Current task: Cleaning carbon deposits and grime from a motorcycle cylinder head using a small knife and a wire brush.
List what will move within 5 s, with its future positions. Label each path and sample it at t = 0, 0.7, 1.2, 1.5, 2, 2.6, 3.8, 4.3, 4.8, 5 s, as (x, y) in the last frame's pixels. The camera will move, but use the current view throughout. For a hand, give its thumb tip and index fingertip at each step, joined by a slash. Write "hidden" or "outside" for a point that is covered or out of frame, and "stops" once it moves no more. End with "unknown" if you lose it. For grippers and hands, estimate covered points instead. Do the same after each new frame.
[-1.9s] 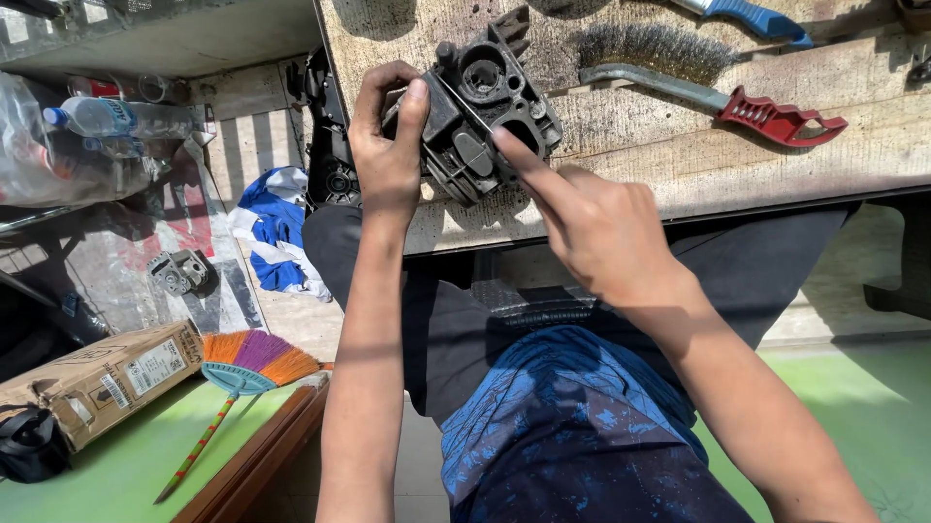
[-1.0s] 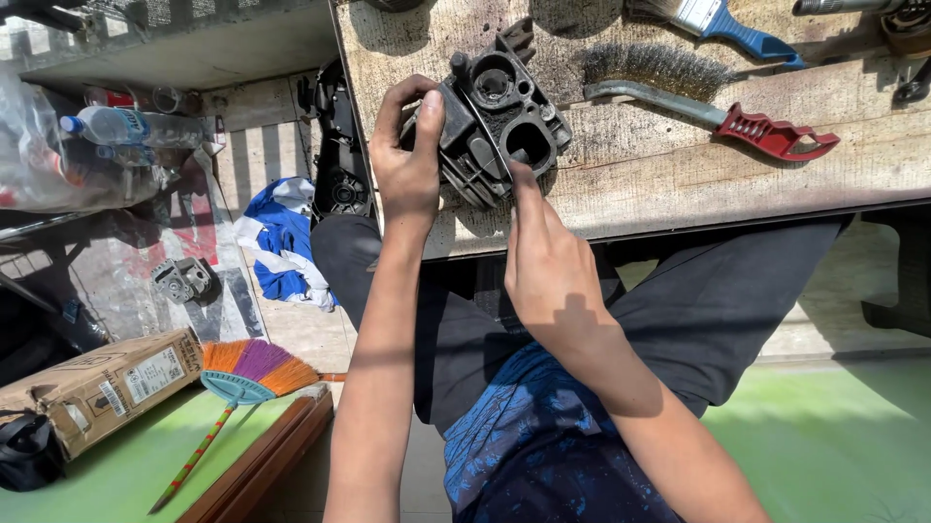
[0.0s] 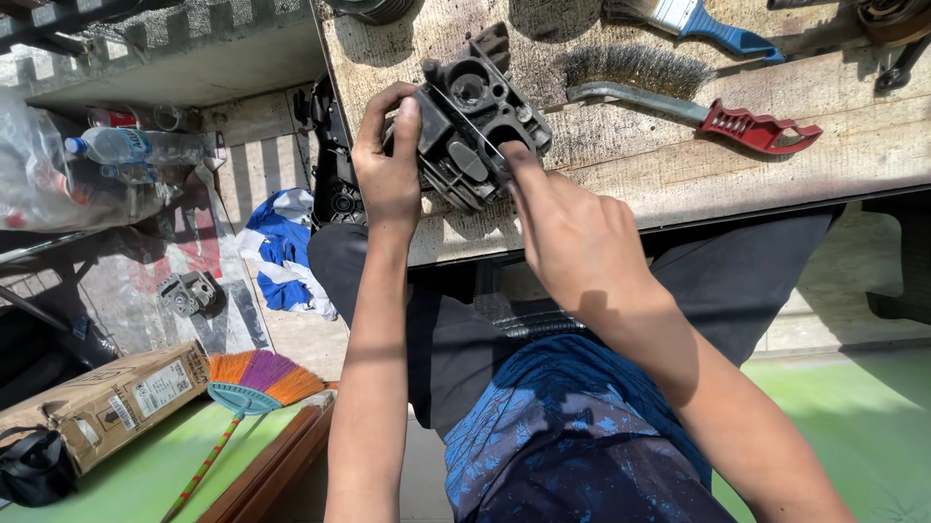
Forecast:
small knife with pink handle: (500, 155) (505, 161) (513, 186) (489, 177) (488, 178) (485, 162) (511, 168) (514, 170) (563, 200) (557, 227)
right hand: (521, 192)/(517, 148) (530, 192)/(523, 158) (536, 234)/(524, 173) (512, 235)/(501, 159) (498, 221)/(500, 159) (491, 207)/(493, 176) (534, 198)/(530, 160) (530, 190)/(532, 163) (592, 228)/(577, 184) (584, 265)/(581, 224)

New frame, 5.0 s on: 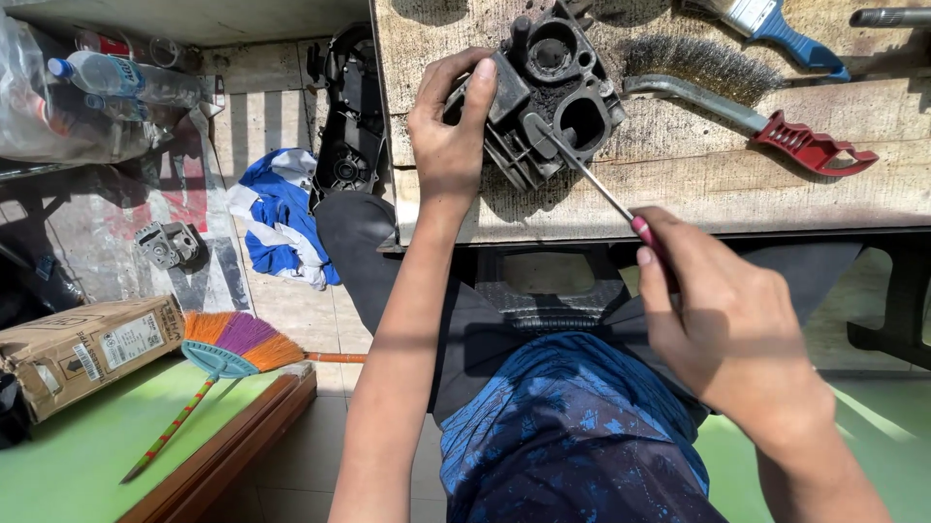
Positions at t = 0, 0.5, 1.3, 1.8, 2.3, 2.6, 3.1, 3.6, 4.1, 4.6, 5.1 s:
small knife with pink handle: (623, 212) (587, 211) (570, 184) (571, 173) (604, 217) (573, 184) (602, 188) (578, 183) (585, 167) (603, 179) (594, 186)
right hand: (647, 256)/(651, 212) (608, 242)/(616, 174) (603, 268)/(586, 173) (595, 224)/(591, 140) (638, 256)/(618, 199) (617, 231)/(593, 170) (630, 231)/(613, 169) (622, 219)/(594, 165) (623, 198)/(602, 144) (626, 207)/(606, 151) (618, 212)/(600, 159)

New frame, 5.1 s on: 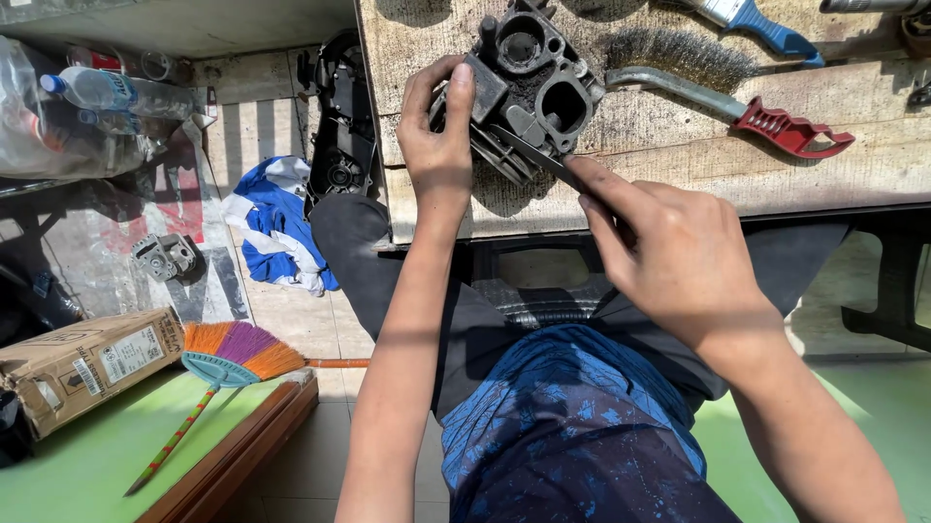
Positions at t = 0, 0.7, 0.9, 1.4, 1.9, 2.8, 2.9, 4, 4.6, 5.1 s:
small knife with pink handle: (575, 182) (558, 169) (568, 164) (587, 200) (568, 211) (585, 150) (586, 157) (554, 172) (532, 145) (624, 216)
right hand: (600, 206)/(580, 156) (587, 194)/(568, 140) (593, 191)/(578, 140) (607, 224)/(598, 162) (603, 248)/(578, 170) (637, 156)/(613, 135) (632, 174)/(605, 140) (629, 209)/(610, 184) (613, 165)/(588, 142) (662, 242)/(639, 199)

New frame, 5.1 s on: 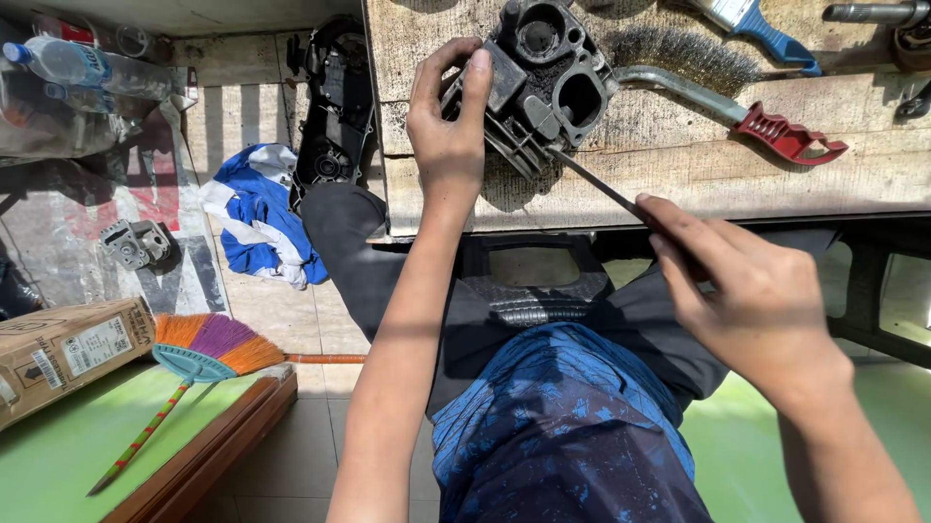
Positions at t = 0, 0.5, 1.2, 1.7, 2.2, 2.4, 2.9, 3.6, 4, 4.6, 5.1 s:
small knife with pink handle: (633, 208) (623, 205) (585, 214) (588, 206) (652, 209) (648, 205) (632, 153) (642, 125) (633, 128) (657, 188) (669, 50)
right hand: (669, 235)/(650, 190) (634, 232)/(630, 194) (599, 244)/(600, 204) (610, 244)/(601, 204) (665, 238)/(670, 205) (662, 234)/(665, 199) (670, 179)/(641, 133) (668, 160)/(656, 112) (663, 159)/(653, 114) (682, 232)/(666, 185) (732, 57)/(682, 15)

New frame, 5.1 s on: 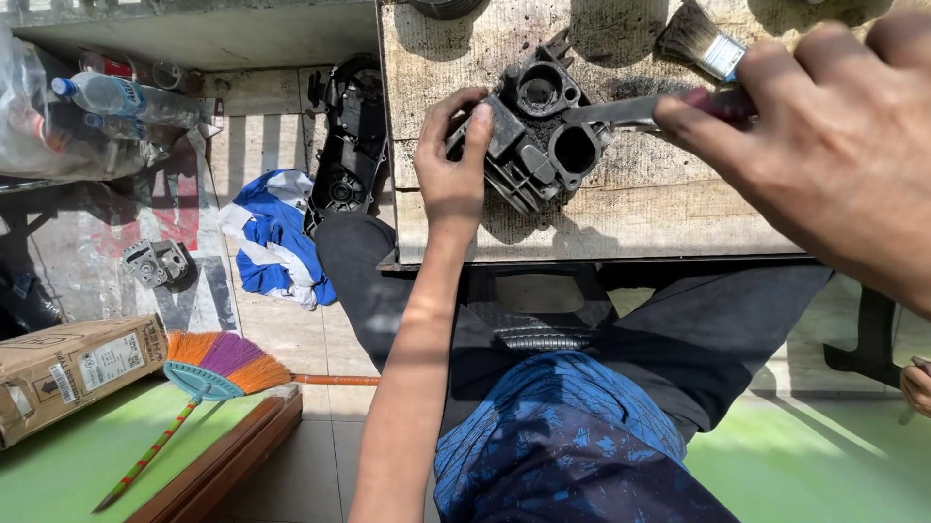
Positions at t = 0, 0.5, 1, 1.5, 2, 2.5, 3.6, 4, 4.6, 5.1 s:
small knife with pink handle: (662, 109) (673, 58) (667, 74) (687, 82) (648, 101) (677, 104) (627, 55) (686, 130) (667, 125) (630, 65)
left hand: (487, 112)/(482, 91) (492, 99)/(490, 88) (515, 101)/(513, 92) stops
right hand: (719, 118)/(673, 80) (715, 19)/(680, 48) (674, 50)/(722, 58) (734, 58)/(712, 66) (722, 81)/(676, 63) (738, 122)/(696, 79) (711, 44)/(663, 40) (737, 142)/(702, 91) (709, 102)/(687, 83) (691, 41)/(657, 20)

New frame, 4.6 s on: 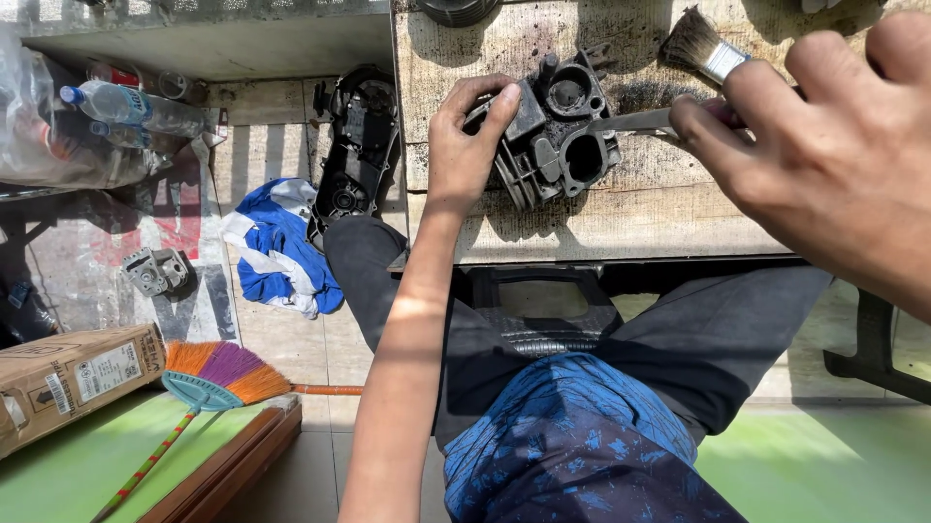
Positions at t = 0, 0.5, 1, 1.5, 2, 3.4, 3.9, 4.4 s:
small knife with pink handle: (672, 118) (635, 61) (612, 44) (672, 61) (639, 55) (695, 216) (674, 222) (673, 224)
right hand: (713, 95)/(691, 77) (694, 37)/(661, 17) (681, 9)/(653, 2) (724, 26)/(712, 10) (705, 18)/(692, 15) (721, 241)/(710, 200) (685, 243)/(681, 211) (677, 246)/(677, 210)

